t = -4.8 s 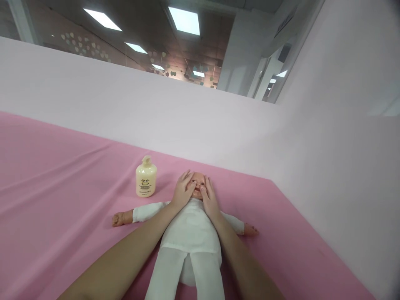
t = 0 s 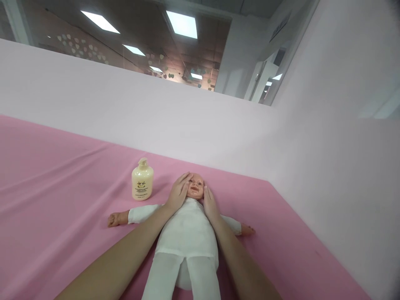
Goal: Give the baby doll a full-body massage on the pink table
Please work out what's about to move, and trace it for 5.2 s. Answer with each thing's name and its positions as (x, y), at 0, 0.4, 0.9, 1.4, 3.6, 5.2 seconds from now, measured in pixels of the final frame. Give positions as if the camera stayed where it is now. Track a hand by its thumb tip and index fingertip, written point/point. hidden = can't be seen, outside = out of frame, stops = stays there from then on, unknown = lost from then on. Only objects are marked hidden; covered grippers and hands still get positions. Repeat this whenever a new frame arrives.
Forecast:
left hand: (188, 181)/(194, 174) (188, 181)/(194, 175) (192, 185)/(193, 174) (190, 183)/(193, 174) (189, 185)/(195, 178) (181, 194)/(188, 173)
right hand: (204, 185)/(202, 181) (206, 185)/(203, 180) (206, 185)/(204, 178) (205, 186)/(204, 179) (199, 188)/(203, 179) (198, 197)/(204, 178)

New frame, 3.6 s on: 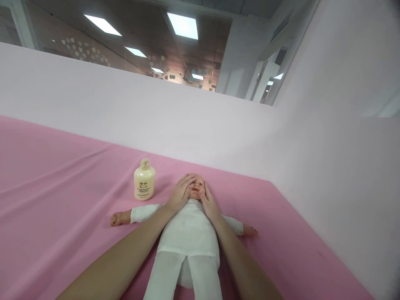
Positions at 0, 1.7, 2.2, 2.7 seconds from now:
left hand: (191, 186)/(196, 178) (182, 195)/(190, 173) (185, 189)/(189, 175) (186, 187)/(188, 175)
right hand: (200, 189)/(204, 180) (199, 197)/(205, 179) (201, 193)/(205, 179) (201, 192)/(204, 179)

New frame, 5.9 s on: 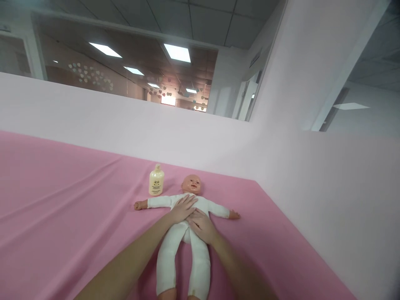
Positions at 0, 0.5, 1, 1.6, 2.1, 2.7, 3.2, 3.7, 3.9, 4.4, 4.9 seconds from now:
baby doll in white outfit: (188, 220) (188, 219) (189, 219) (188, 228) (187, 220) (189, 223) stops
left hand: (195, 208)/(198, 200) (193, 215)/(195, 201) (192, 207)/(190, 197) (189, 228)/(193, 214) (180, 203)/(179, 196) (191, 213)/(191, 202) (192, 231)/(195, 216) (172, 208)/(172, 199) (164, 209)/(163, 198) (166, 164)/(164, 156) (171, 193)/(171, 185)
right hand: (189, 220)/(182, 223) (189, 209)/(186, 196) (194, 207)/(199, 197) (188, 233)/(188, 214) (199, 205)/(203, 198) (193, 216)/(196, 203) (189, 238)/(185, 218) (215, 208)/(217, 204) (219, 211)/(221, 207) (183, 209)/(185, 198) (191, 211)/(193, 200)

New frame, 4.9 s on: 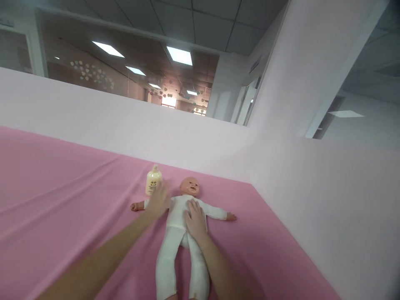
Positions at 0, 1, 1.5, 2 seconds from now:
baby doll in white outfit: (186, 222) (196, 211) (195, 209) (198, 213)
left hand: (168, 194)/(169, 185) (183, 197)/(179, 193) (183, 195)/(189, 187) (179, 189)/(178, 184)
right hand: (187, 211)/(189, 201) (220, 197)/(219, 195) (209, 200)/(205, 193) (225, 196)/(234, 191)

